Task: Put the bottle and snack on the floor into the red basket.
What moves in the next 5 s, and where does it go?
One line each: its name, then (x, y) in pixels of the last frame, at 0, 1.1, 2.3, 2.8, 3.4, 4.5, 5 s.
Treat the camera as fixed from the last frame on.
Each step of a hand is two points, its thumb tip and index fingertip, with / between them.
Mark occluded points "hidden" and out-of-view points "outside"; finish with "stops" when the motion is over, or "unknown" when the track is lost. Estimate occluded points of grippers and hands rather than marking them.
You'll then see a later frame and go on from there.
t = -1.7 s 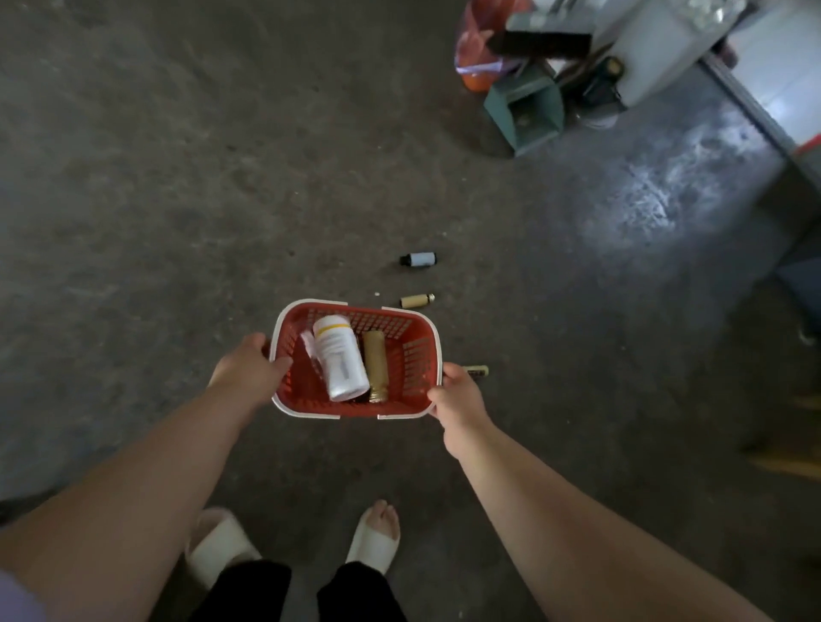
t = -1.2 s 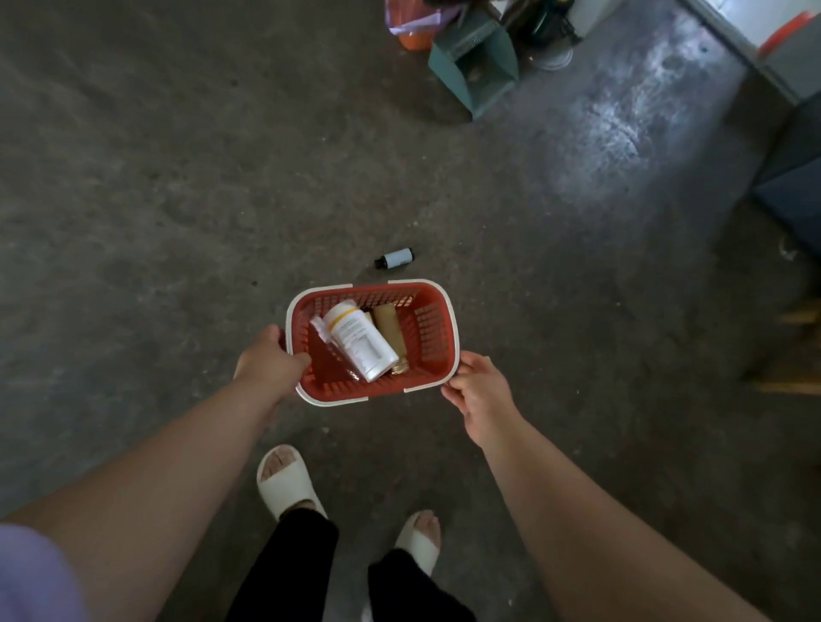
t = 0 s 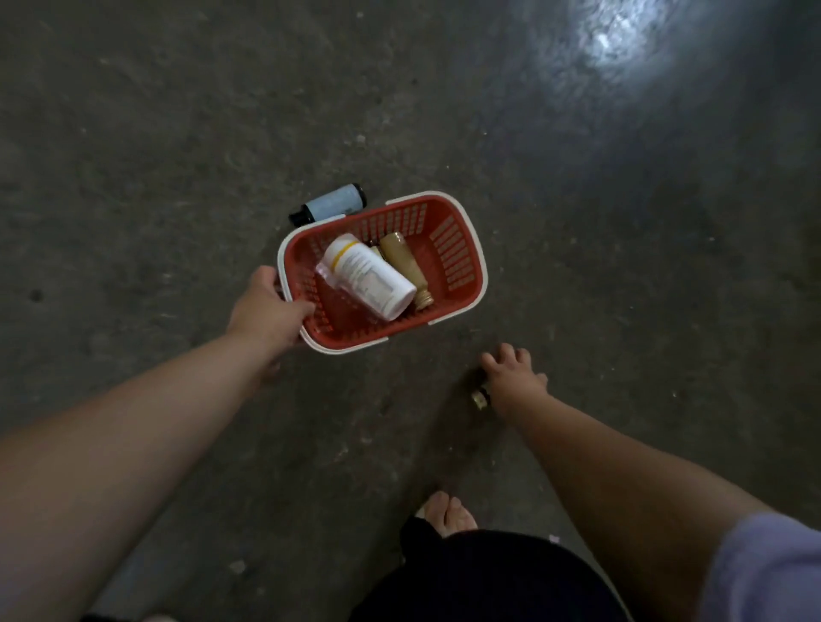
red basket with white handles: (382, 272) (359, 245) (310, 258) (240, 224) (251, 231) (124, 217) (202, 236)
black bottle with pale blue label: (330, 205) (330, 205) (330, 205) (330, 205) (330, 205) (330, 205) (295, 152)
dark bottle with yellow-gold label: (484, 395) (397, 216) (296, 255) (233, 231) (239, 236) (128, 231) (192, 244)
gold bottle with gold cap: (347, 341) (347, 341) (347, 341) (347, 341) (336, 259) (95, 256) (152, 260)
white bottle with yellow stripe: (369, 277) (352, 246) (361, 228) (296, 189) (306, 201) (166, 161) (253, 196)
clear spray bottle: (336, 285) (328, 262) (307, 230) (260, 222) (267, 230) (155, 200) (228, 225)
gold bottle with gold cap: (405, 268) (376, 229) hidden (264, 207) (274, 215) hidden hidden
left hand: (314, 309)/(298, 289) (295, 274)/(284, 253) (246, 279)/(234, 253) (172, 266)/(150, 237) (184, 271)/(162, 242) (93, 280)/(53, 257) (145, 283)/(114, 261)
right hand: (494, 397)/(482, 356) (402, 237)/(397, 231) (301, 257)/(319, 222) (344, 216)/(362, 212) (325, 270)/(339, 250) (320, 245)/(307, 180) (317, 188)/(322, 132)

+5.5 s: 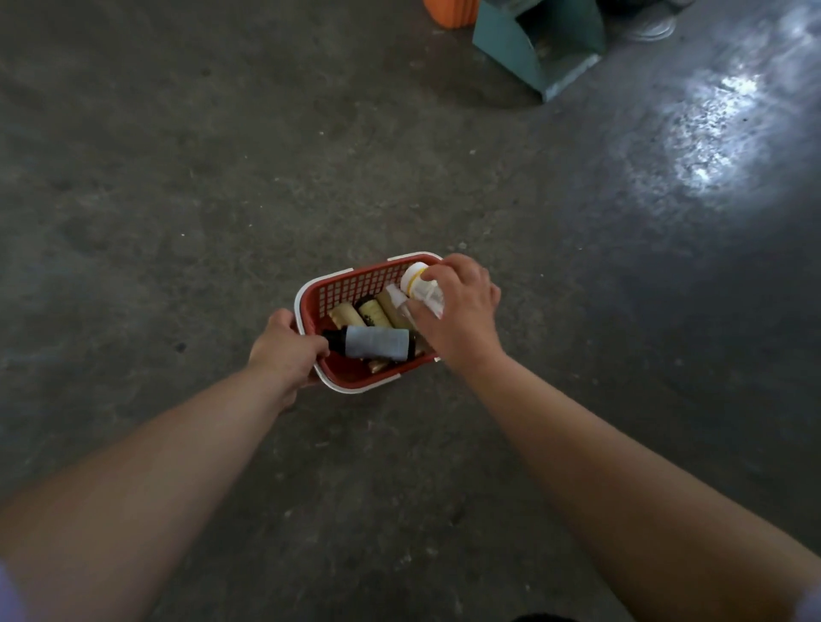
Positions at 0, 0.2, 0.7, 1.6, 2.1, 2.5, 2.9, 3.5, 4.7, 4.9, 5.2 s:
red basket with white handles: (382, 322) (392, 322) (344, 302) hidden hidden hidden hidden hidden hidden hidden hidden
black bottle with pale blue label: (372, 342) (368, 339) (329, 293) hidden hidden hidden hidden hidden hidden hidden hidden
gold bottle with gold cap: (351, 323) (353, 314) (206, 260) hidden hidden hidden hidden hidden hidden hidden hidden
white bottle with yellow stripe: (427, 290) (443, 298) (408, 239) hidden hidden hidden hidden hidden hidden hidden hidden
clear spray bottle: (403, 308) (400, 301) (381, 285) hidden hidden hidden hidden hidden hidden hidden hidden
left hand: (322, 349)/(313, 325) (333, 349)/(326, 325) (266, 371)/(241, 340) unknown
right hand: (410, 293)/(422, 269) (371, 355)/(377, 315) (426, 232)/(474, 197) unknown

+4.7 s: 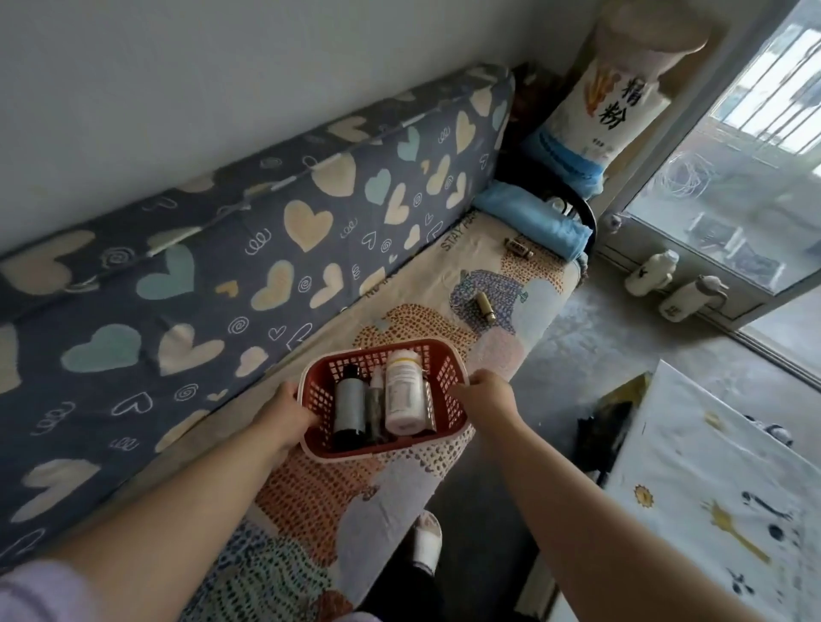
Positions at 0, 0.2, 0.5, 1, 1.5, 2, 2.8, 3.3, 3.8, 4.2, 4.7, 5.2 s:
red basket with white handles: (385, 399) (404, 351) (423, 315) (415, 320) (411, 325) (420, 308) (474, 271) (472, 279) (472, 275) (461, 276) (390, 324) (347, 395)
black bottle with pale blue label: (349, 408) (368, 360) (399, 322) (397, 327) (397, 332) (404, 318) (462, 275) (460, 283) (462, 279) (447, 284) (371, 339) (325, 411)
gold bottle with gold cap: (485, 307) (485, 307) (485, 307) (484, 301) (463, 294) (443, 287) (491, 263) (488, 271) (489, 267) (475, 265) (409, 306) (368, 374)
gold bottle with dark printed panel: (518, 247) (518, 247) (518, 247) (518, 247) (518, 247) (518, 247) (518, 247) (514, 245) (500, 244) (460, 258) (381, 324) (336, 392)
white bottle with yellow stripe: (404, 392) (419, 345) (436, 310) (425, 313) (419, 318) (427, 302) (480, 264) (478, 273) (479, 269) (464, 264) (399, 314) (355, 382)
clear spray bottle: (376, 404) (396, 354) (419, 318) (413, 321) (409, 327) (416, 313) (472, 272) (469, 280) (470, 276) hidden hidden hidden
left hand: (317, 423)/(309, 394) (351, 370)/(338, 356) (379, 330)/(372, 321) (386, 336)/(381, 327) (386, 341)/(379, 333) (396, 327)/(387, 317) (454, 285)/(449, 275) (451, 292)/(446, 282) (454, 291)/(454, 282) (441, 296)/(440, 284) (367, 349)/(365, 346) (321, 427)/(312, 422)
right hand: (454, 391)/(457, 388) (462, 343)/(461, 339) (463, 294)/(465, 307) (474, 315)/(483, 303) (462, 304)/(459, 301) (442, 296)/(438, 291) (523, 263)/(514, 249) (508, 262)/(512, 252) (500, 255)/(495, 251) (464, 272)/(458, 268) (429, 325)/(420, 319) (412, 385)/(405, 368)

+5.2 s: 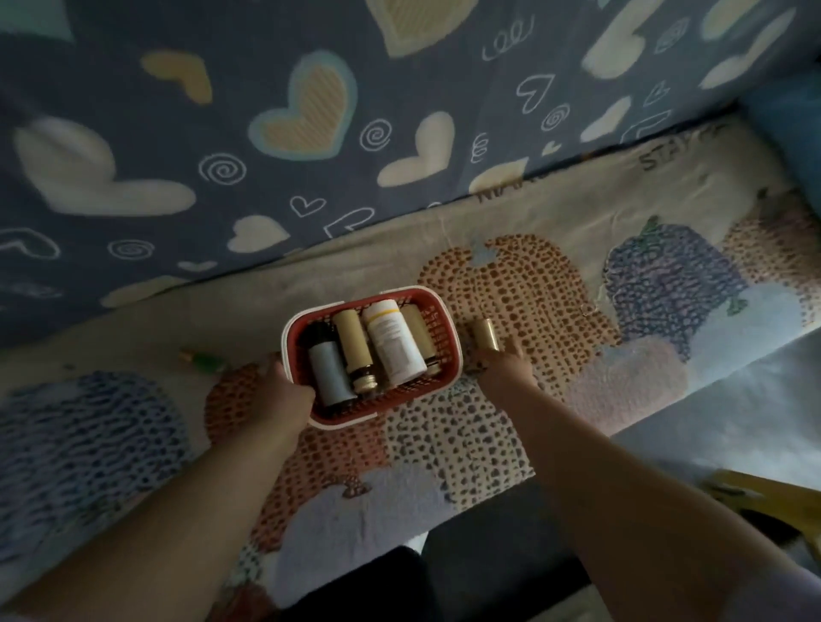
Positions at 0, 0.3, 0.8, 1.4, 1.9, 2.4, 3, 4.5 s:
red basket with white handles: (371, 357) (366, 373) (340, 384) (133, 462) (39, 469) (57, 453) outside outside
black bottle with pale blue label: (327, 368) (326, 389) (301, 411) (84, 503) outside outside outside outside
gold bottle with dark printed panel: (354, 349) (350, 369) (322, 386) (98, 471) (1, 477) (16, 453) outside outside
gold bottle with gold cap: (485, 339) (485, 338) (377, 341) (194, 401) (115, 407) (150, 388) outside outside
small green bottle with gold cap: (203, 360) (203, 360) (203, 360) (199, 361) (195, 362) outside outside outside
white bottle with yellow stripe: (394, 341) (387, 358) (357, 365) (151, 435) (61, 443) (78, 424) outside outside
left hand: (306, 395)/(301, 374) (309, 420)/(301, 396) (286, 448)/(273, 412) (56, 544)/(51, 513) outside outside outside/(205, 584) outside
right hand: (482, 379)/(484, 343) (477, 369)/(470, 356) (388, 390)/(374, 379) (217, 369)/(200, 362) (187, 399)/(194, 372) outside outside outside

